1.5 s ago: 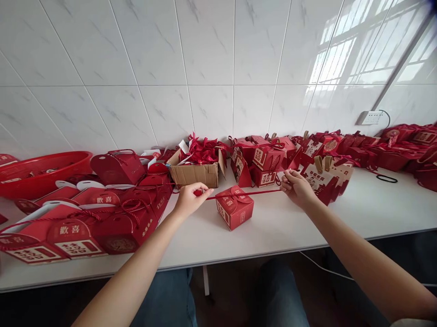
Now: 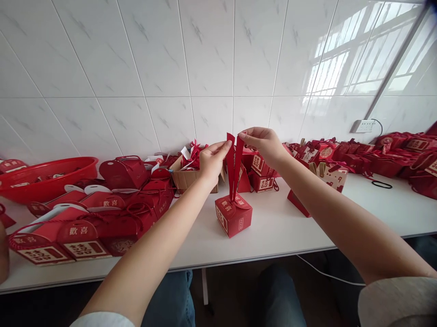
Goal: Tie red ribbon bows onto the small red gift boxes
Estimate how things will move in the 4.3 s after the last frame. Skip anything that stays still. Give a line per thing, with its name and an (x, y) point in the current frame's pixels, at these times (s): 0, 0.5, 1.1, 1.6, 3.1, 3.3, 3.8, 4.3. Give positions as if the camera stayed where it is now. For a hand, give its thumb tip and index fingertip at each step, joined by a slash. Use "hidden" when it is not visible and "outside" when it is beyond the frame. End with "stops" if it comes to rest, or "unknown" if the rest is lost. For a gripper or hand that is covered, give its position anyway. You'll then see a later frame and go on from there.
small red gift box: (234, 215) (230, 210) (220, 217) (222, 216) (221, 214) (219, 214) (219, 217) (218, 218)
red satin ribbon: (234, 177) (232, 182) (232, 204) (225, 202) (222, 196) (220, 196) (220, 198) (218, 204)
left hand: (232, 141)/(230, 141) (219, 135)/(218, 138) (205, 201)/(201, 199) (222, 206)/(222, 202) (215, 200)/(216, 200) (212, 197)/(212, 197) (216, 195)/(213, 196) (207, 206)/(203, 209)
right hand: (239, 135)/(240, 139) (242, 131)/(244, 135) (271, 181)/(270, 179) (231, 205)/(232, 202) (228, 199)/(229, 194) (223, 199)/(224, 190) (216, 205)/(217, 207) (217, 205)/(216, 208)

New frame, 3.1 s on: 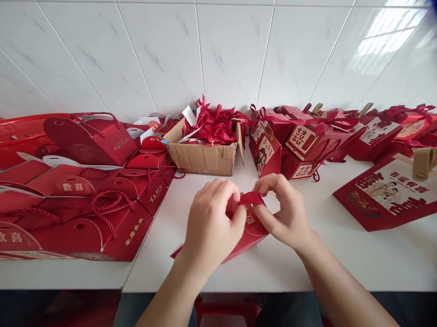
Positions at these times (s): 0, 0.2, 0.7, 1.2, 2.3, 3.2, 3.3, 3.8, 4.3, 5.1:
small red gift box: (244, 231) (240, 230) (238, 233) (235, 228) (233, 233) (234, 232) (235, 232) (233, 240) (233, 242) (233, 236)
red satin ribbon: (249, 199) (244, 199) (244, 203) (238, 209) (237, 211) (231, 211) (230, 211) (230, 212) (237, 206) (233, 204)
left hand: (233, 204)/(237, 207) (227, 198)/(229, 199) (236, 196)/(231, 197) (218, 210)/(211, 209) (213, 200)/(191, 212) (202, 206)/(207, 210) (205, 205)/(203, 215) (230, 216)/(233, 237) (239, 207)/(244, 222) (226, 190)/(221, 202)
right hand: (258, 204)/(264, 201) (251, 209)/(253, 189) (237, 217)/(236, 216) (237, 216)/(235, 217) (238, 217)/(239, 223) (237, 212)/(237, 221) (237, 210)/(236, 220) (231, 213)/(223, 213) (234, 220)/(238, 235) (232, 212)/(239, 230)

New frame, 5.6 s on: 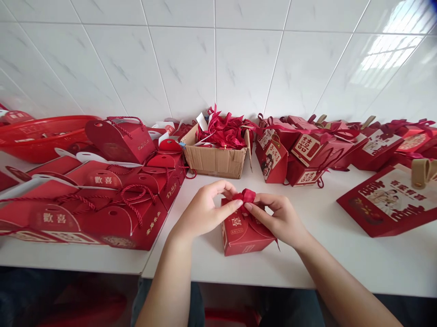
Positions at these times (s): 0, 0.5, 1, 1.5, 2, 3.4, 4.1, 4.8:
small red gift box: (246, 228) (245, 229) (244, 229) (245, 229) (244, 229) (235, 239) stops
red satin ribbon: (247, 198) (243, 199) (242, 200) (243, 201) (245, 199) (246, 221) stops
left hand: (241, 199)/(239, 200) (241, 201)/(238, 206) (240, 204)/(237, 207) (241, 205)/(245, 200) (241, 203)/(247, 194) (234, 212)/(234, 216) stops
right hand: (247, 206)/(246, 215) (247, 205)/(242, 199) (246, 206)/(240, 203) (247, 206)/(245, 213) (248, 204)/(246, 216) (249, 201)/(246, 203) (262, 243)/(259, 216) (256, 213)/(267, 231)

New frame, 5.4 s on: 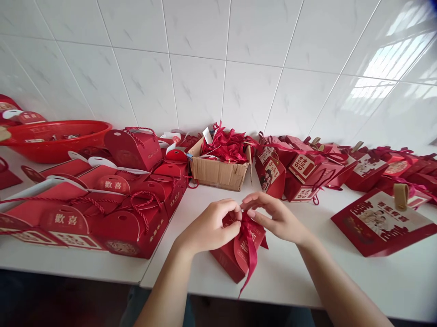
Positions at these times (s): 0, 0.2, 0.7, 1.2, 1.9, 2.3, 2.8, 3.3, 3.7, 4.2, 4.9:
left hand: (238, 222)/(240, 225) (238, 222)/(238, 226) (239, 221)/(242, 222) (237, 219)/(242, 216) (239, 218)/(245, 215) (238, 215)/(243, 216) (237, 225)/(240, 229) (236, 219)/(234, 226) (237, 219)/(238, 223) (235, 220)/(241, 219) (236, 223)/(241, 227)
right hand: (250, 214)/(245, 207) (249, 219)/(244, 212) (250, 221)/(248, 211) (253, 223)/(250, 210) (255, 226)/(240, 230) (256, 228)/(245, 232) (255, 227)/(244, 232) (255, 227)/(243, 227) (252, 222)/(246, 211) (258, 221)/(245, 225) (260, 221)/(242, 219)

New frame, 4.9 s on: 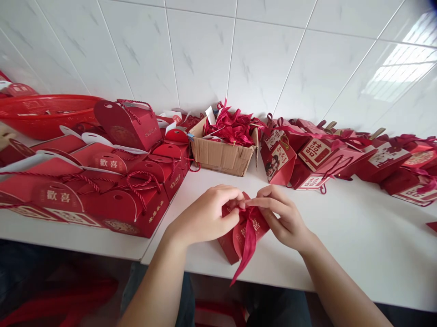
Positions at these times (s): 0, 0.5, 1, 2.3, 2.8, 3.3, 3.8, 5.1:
left hand: (239, 209)/(244, 213) (244, 205)/(238, 215) (248, 207)/(235, 211) (253, 215)/(231, 211) (252, 206)/(229, 208) (253, 213)/(229, 210) (254, 204)/(236, 209) (258, 215)/(245, 215)
right hand: (265, 208)/(246, 205) (263, 207)/(248, 202) (260, 207)/(252, 203) (264, 207)/(256, 200) (261, 209)/(257, 205) (264, 200)/(261, 193) (263, 195)/(262, 205) (258, 247)/(249, 242)

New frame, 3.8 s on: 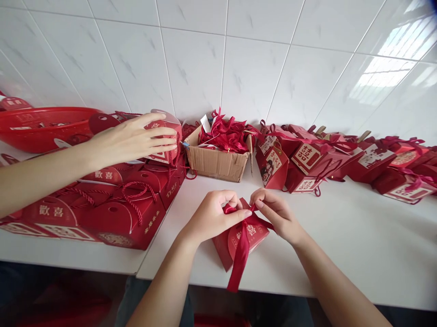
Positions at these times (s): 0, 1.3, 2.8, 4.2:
left hand: (250, 211)/(232, 217) (254, 222)/(241, 222) (251, 216)/(231, 216) (252, 222)/(228, 218)
right hand: (257, 202)/(257, 211) (254, 254)/(246, 250) (274, 256)/(282, 252) (256, 202)/(262, 212)

